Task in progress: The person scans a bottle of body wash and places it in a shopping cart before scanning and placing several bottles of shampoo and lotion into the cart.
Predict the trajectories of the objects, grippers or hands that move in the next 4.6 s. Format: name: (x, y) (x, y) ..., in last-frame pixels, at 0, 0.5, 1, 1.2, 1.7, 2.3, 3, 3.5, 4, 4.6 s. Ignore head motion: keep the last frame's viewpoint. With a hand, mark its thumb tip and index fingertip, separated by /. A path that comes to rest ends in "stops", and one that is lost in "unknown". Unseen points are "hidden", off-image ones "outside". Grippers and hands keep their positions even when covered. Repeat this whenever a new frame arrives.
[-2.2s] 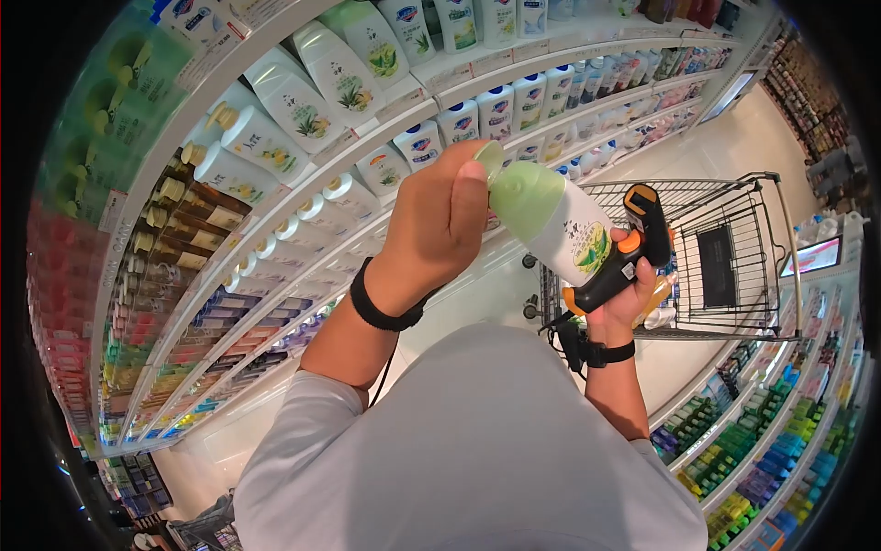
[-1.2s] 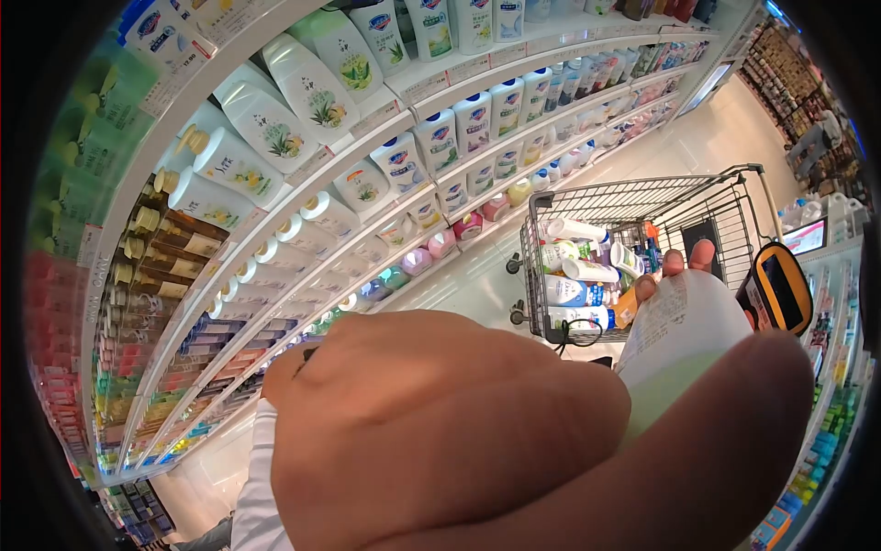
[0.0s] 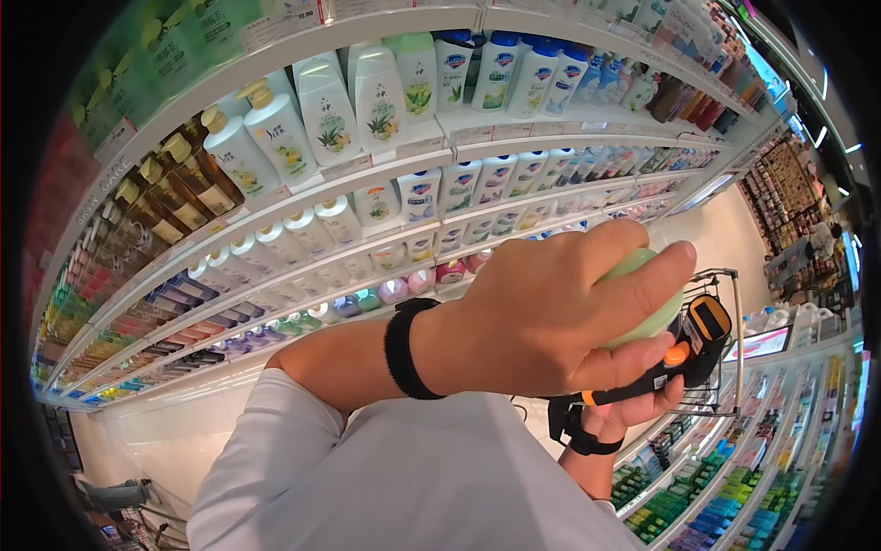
white body wash bottle with green cap: (644, 300) (558, 263) (506, 248) (494, 247) (495, 243) (480, 173) (452, 83) (440, 85) (434, 90) (428, 88)
black and orange barcode scanner: (686, 351) (624, 331) (564, 318) (550, 316) (539, 309) (532, 228) (507, 108) (483, 92) (479, 91) (470, 92)
left hand: (636, 340)/(674, 257) (562, 252)/(525, 169) (511, 222)/(514, 206) (479, 200)/(498, 200) (499, 238)/(500, 208) (492, 176)/(481, 159) (458, 70)/(443, 67) (444, 75)/(429, 64) (425, 96)/(411, 88) (416, 114)/(403, 120)
right hand: (680, 380)/(673, 331) (642, 341)/(631, 308) (587, 318)/(570, 292) (567, 313)/(550, 286) (558, 305)/(529, 287) (544, 224)/(529, 207) (514, 95)/(496, 91) (485, 80)/(473, 82) (482, 79)/(467, 80) (471, 84)/(458, 84)

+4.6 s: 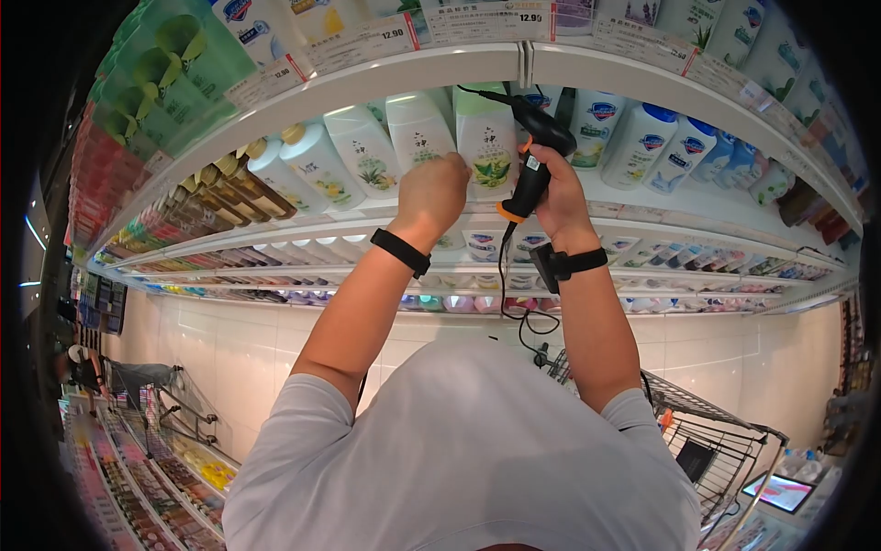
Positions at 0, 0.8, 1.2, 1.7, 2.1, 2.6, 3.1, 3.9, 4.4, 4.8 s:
black and orange barcode scanner: (537, 156) (541, 162) (540, 161) (541, 163) (541, 166) (538, 170) (539, 169) (591, 294) (537, 434) (536, 469)
left hand: (467, 171)/(453, 174) (415, 124)/(398, 100) (407, 109)/(411, 78) (402, 116)/(412, 82) (358, 119)/(355, 97) (349, 120)/(354, 95) (378, 134)/(379, 96) (427, 323)/(436, 309) (403, 375)/(396, 377) (394, 388)/(385, 391)
right hand: (538, 146)/(525, 141) (542, 153)/(530, 148) (541, 154)/(531, 145) (541, 154)/(530, 147) (539, 154)/(527, 149) (538, 155)/(526, 155) (539, 154)/(528, 151) (597, 289)/(584, 276) (548, 425)/(544, 415) (542, 462)/(540, 460)

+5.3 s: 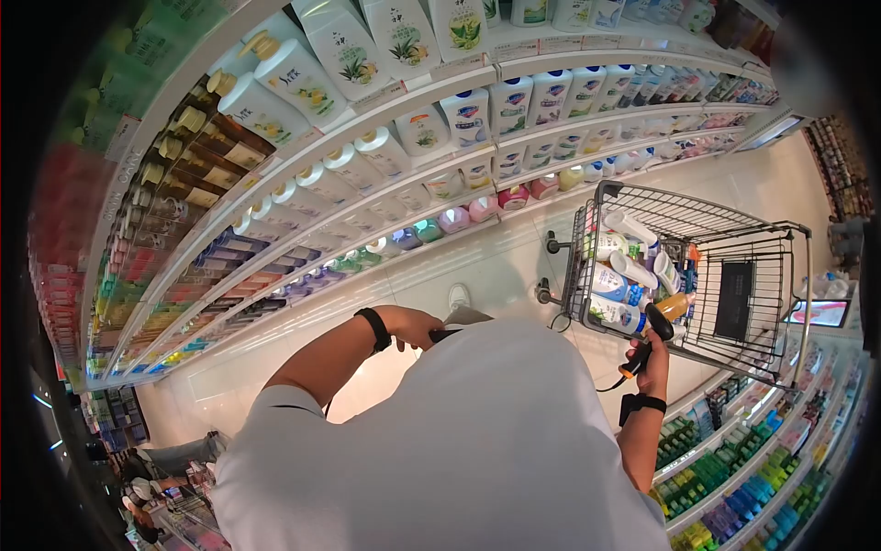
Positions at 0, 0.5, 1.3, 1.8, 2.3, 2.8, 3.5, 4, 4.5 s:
black and orange barcode scanner: (647, 342) (667, 339) (663, 334) (665, 334) (662, 335) (663, 334) (663, 331) (668, 333) (696, 350)
left hand: (436, 356)/(441, 338) (457, 410)/(461, 360) (487, 318)/(496, 286) (531, 252)/(537, 229) (610, 269)/(619, 255) (620, 279)/(620, 259) (632, 277)/(626, 264) (636, 256)/(621, 245) (629, 246)/(624, 234)
right hand: (650, 330)/(648, 329) (664, 336)/(661, 333) (659, 332)/(658, 332) (664, 328)/(658, 332) (661, 329)/(655, 335) (662, 332)/(655, 335) (661, 332)/(655, 334) (669, 332)/(664, 330) (697, 347)/(691, 347)

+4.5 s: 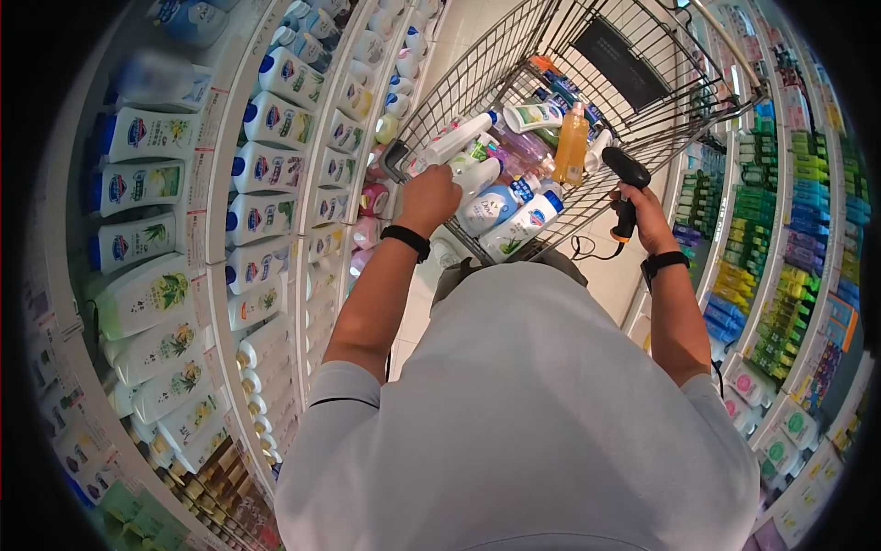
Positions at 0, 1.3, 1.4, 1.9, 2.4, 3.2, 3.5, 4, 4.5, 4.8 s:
black and orange barcode scanner: (626, 186) (627, 154) (625, 154) (625, 156) (626, 154) stops
wire shopping cart: (562, 127) (566, 136) (562, 138) (549, 145) (559, 142) (554, 111) stops
white blue-capped bottle with aloe label: (522, 226) (522, 226) (522, 226) (522, 226) (528, 230) (322, 192) (133, 245) (141, 235) (148, 225) (149, 225)
white bottle with blue cap: (474, 178) (496, 170) (493, 172) (478, 176) stops
left hand: (457, 188)/(444, 178) (522, 168)/(518, 161) (509, 164)/(505, 155) (555, 198)/(560, 184) (556, 225)/(552, 203) (331, 221)/(279, 192) (139, 264)/(100, 276) (118, 236)/(95, 248) (111, 236)/(91, 241) (114, 240)/(89, 239)
right hand: (623, 185)/(618, 186) (622, 165)/(625, 157) (622, 164)/(625, 156) (621, 163)/(624, 157) (622, 162)/(625, 160) (623, 153)/(624, 155) stops

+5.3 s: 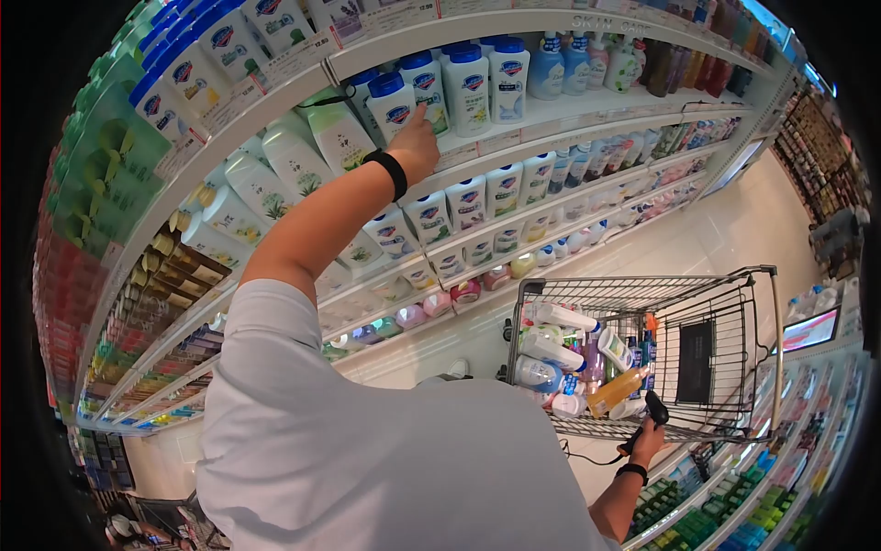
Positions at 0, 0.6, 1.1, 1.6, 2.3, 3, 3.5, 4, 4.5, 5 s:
black and orange barcode scanner: (652, 416) (653, 417) (654, 415) (653, 416) (651, 418) (662, 405) (668, 400) (676, 395) stops
wire shopping cart: (636, 355) (637, 355) (637, 354) (634, 355) (628, 359) (654, 348) (658, 342) (659, 343) (658, 350) (671, 353)
left hand: (417, 161)/(416, 158) (415, 161)/(409, 160) (421, 176)/(430, 162) (417, 206)/(421, 171) (524, 352)/(511, 347) (546, 329)/(539, 330) (561, 314)/(555, 313) (584, 302)/(570, 299) (602, 320)/(605, 307) (586, 321)/(588, 306)
right hand: (648, 418)/(646, 419) (649, 417)/(648, 417) (650, 416)/(648, 417) (649, 416)/(648, 418) (647, 413)/(647, 424) (659, 405)/(656, 412) (663, 400)/(661, 408) (673, 390)/(668, 403) stops

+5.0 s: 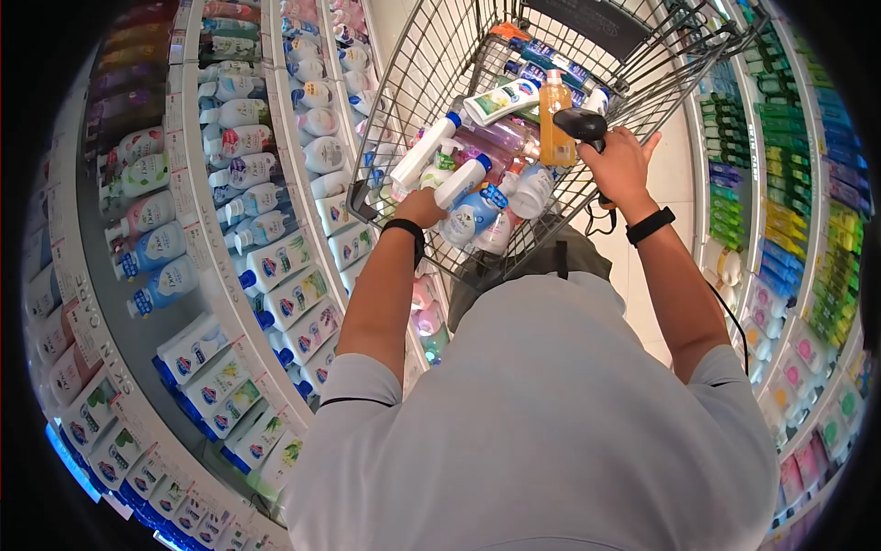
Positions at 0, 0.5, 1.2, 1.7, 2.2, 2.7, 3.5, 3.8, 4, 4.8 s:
wire shopping cart: (520, 131) (520, 132) (533, 117) (509, 94) (504, 93) (501, 103) (500, 100) (502, 99) (504, 91) (502, 103)
white blue-capped bottle with green label: (502, 101) (502, 101) (509, 98) (421, 103) (220, 398) (234, 430) (236, 411) stops
left hand: (446, 218)/(431, 201) (466, 146)/(448, 131) (501, 123)/(484, 93) (429, 175)/(408, 136) (244, 401)/(225, 409) (234, 413)/(239, 441) (243, 396)/(252, 422) (247, 395)/(254, 422) (249, 394)/(255, 420) (262, 379)/(247, 385)

